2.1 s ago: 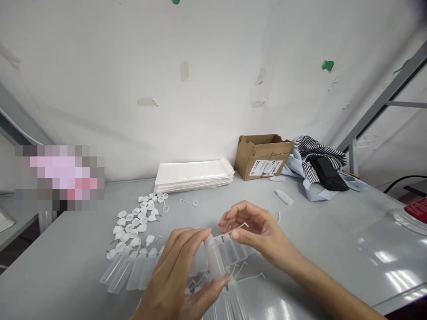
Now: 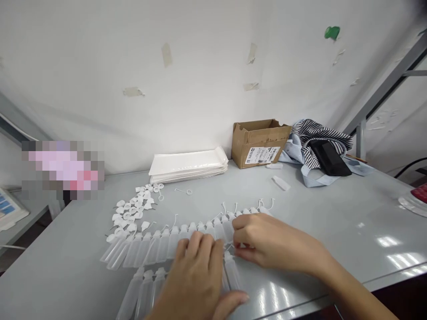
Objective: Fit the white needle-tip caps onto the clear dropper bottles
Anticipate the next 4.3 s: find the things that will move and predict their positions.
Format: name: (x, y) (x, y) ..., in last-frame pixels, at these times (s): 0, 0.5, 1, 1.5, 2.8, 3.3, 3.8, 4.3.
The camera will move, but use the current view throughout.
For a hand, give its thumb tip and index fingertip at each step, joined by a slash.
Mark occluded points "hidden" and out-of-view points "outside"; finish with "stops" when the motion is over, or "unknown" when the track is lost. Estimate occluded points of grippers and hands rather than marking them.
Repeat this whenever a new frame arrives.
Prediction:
clear dropper bottle: (281, 183) (281, 183) (274, 184) (250, 179) (179, 223) (181, 223) (179, 229) (181, 230)
white ring with tip-cover tether: (185, 191) (185, 191) (185, 195) (181, 192) (177, 210) (168, 214) (168, 219) (177, 218)
left hand: (238, 289)/(222, 252) (176, 194)/(180, 190) (189, 198)/(188, 195) (176, 200)/(181, 205) (166, 240)/(177, 228) (172, 233)/(179, 228) (173, 232)/(178, 226) (177, 237)/(182, 234)
right hand: (240, 246)/(247, 256) (275, 186)/(276, 179) (280, 186)/(268, 184) (250, 184)/(246, 177) (197, 235)/(182, 224) (197, 237)/(186, 221) (191, 246)/(186, 218) (188, 245)/(180, 216)

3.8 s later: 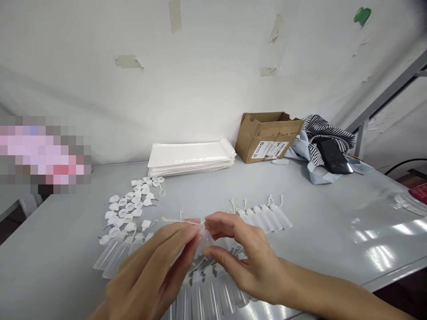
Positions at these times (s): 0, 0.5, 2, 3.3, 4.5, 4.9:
clear dropper bottle: (206, 238) (209, 239) (214, 244) (216, 251) (223, 256) (221, 256)
white ring with tip-cover tether: (183, 221) (193, 219) (208, 203) (216, 224) (228, 221) (209, 212)
left hand: (190, 237)/(197, 230) (193, 242)/(200, 238) (210, 250)/(212, 226) (207, 249)/(208, 235) (213, 256)/(215, 242) (212, 255)/(214, 240)
right hand: (210, 251)/(205, 220) (209, 251)/(201, 218) (210, 240)/(212, 227) (221, 223)/(215, 231) (226, 207)/(238, 207) (237, 220)/(215, 220)

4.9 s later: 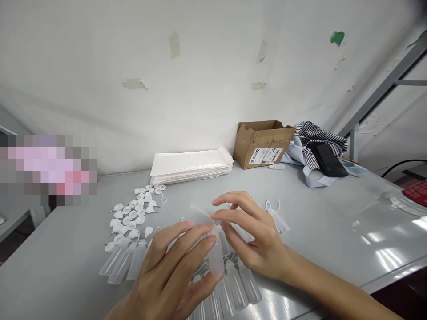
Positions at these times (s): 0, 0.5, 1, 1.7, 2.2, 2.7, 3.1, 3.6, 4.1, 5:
clear dropper bottle: (216, 252) (217, 255) (209, 246) (207, 244) (210, 248) (213, 251) (207, 252) (218, 295) (221, 272) (221, 198)
white ring with tip-cover tether: (205, 214) (216, 210) (217, 209) (214, 207) (204, 206) (202, 211) (199, 212) (237, 260) (228, 229) (217, 177)
left hand: (210, 256)/(211, 241) (210, 255)/(211, 241) (208, 249)/(201, 226) (206, 251)/(199, 229) (208, 251)/(206, 236) (209, 259)/(206, 238) (198, 255)/(204, 235) (218, 281)/(234, 265) (208, 282)/(229, 248) (145, 214)/(146, 217)
right hand: (233, 223)/(211, 221) (224, 232)/(208, 228) (224, 240)/(208, 227) (210, 265)/(206, 224) (214, 252)/(204, 218) (215, 283)/(203, 220) (211, 296)/(204, 235) (240, 315)/(229, 282) (221, 289)/(213, 262) (220, 190)/(219, 183)

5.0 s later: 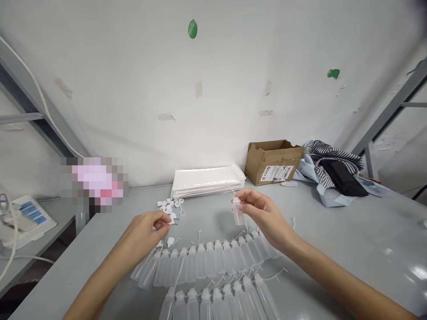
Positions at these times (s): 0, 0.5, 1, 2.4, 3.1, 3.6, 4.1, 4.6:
clear dropper bottle: (238, 212) (237, 225) (228, 250) (232, 270) (234, 271) (222, 238) (223, 242) (225, 243)
white ring with tip-cover tether: (234, 193) (224, 204) (216, 234) (206, 244) (203, 244) (194, 229) (192, 244) (202, 252)
white needle-tip cap: (171, 241) (175, 234) (211, 240) (219, 255) (217, 256) (209, 237) (209, 242) (213, 247)
left hand: (171, 224)/(171, 227) (177, 233)/(177, 235) (213, 237)/(214, 239) (220, 253)/(224, 253) (222, 257)/(224, 254) (215, 235)/(212, 240) (215, 237)/(214, 246) (217, 247)/(217, 262)
right hand: (237, 205)/(235, 198) (233, 216)/(231, 213) (224, 244)/(220, 237) (225, 258)/(222, 221) (228, 252)/(220, 224) (227, 237)/(220, 233) (227, 229)/(224, 248) (230, 228)/(230, 248)

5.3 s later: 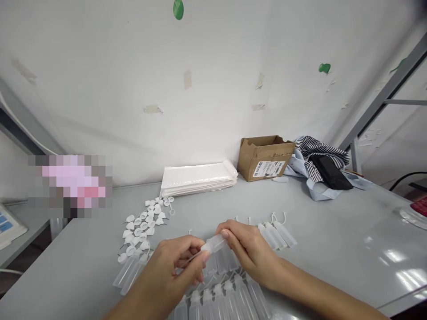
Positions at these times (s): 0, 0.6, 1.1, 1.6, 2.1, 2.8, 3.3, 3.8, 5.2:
clear dropper bottle: (216, 243) (219, 239) (219, 245) (219, 239) (220, 243) (259, 191) stops
clear dropper bottle: (280, 179) (280, 179) (280, 179) (280, 179) (280, 179) (280, 179) (282, 182) (279, 185) (224, 233)
white ring with tip-cover tether: (194, 256) (198, 256) (206, 264) (200, 251) (205, 257) (244, 191) stops
white ring with tip-cover tether: (171, 209) (171, 209) (171, 209) (171, 209) (171, 209) (171, 209) (171, 209) (171, 209) (194, 210)
white needle-tip cap: (206, 249) (209, 246) (212, 254) (212, 246) (212, 250) (251, 191) stops
left hand: (209, 250)/(208, 268) (207, 252)/(207, 258) (205, 260)/(212, 263) (204, 253)/(208, 247) (205, 253)/(210, 259) (167, 210)/(167, 208) (162, 212)/(165, 211) (166, 216)/(169, 217) (191, 223)/(191, 229)
right hand: (223, 231)/(217, 243) (225, 226)/(218, 239) (220, 225)/(227, 246) (222, 228)/(218, 238) (218, 228)/(230, 245) (272, 183)/(272, 180) (277, 183)/(277, 177) (274, 185)/(274, 180) (221, 238)/(215, 227)

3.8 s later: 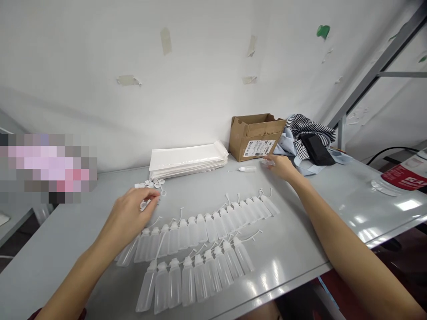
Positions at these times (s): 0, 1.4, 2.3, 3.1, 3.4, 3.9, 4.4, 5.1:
clear dropper bottle: (268, 163) (206, 204) (203, 212) (189, 218) (186, 217) (187, 215) (188, 217) (192, 218)
white ring with tip-cover tether: (163, 191) (182, 188) (192, 197) (199, 199) (207, 199) stops
left hand: (156, 197)/(159, 198) (179, 201)/(180, 206) (197, 218)/(202, 212) (196, 222)/(200, 219) (194, 221)/(199, 216) (194, 214)/(195, 212) (149, 189)/(151, 191) (148, 202)/(157, 205)
right hand: (263, 164)/(264, 159) (209, 212)/(204, 202) (207, 222)/(199, 206) (200, 228)/(213, 225) (196, 229)/(199, 222) (196, 226)/(191, 208) (198, 227)/(191, 215) (199, 227)/(195, 218)

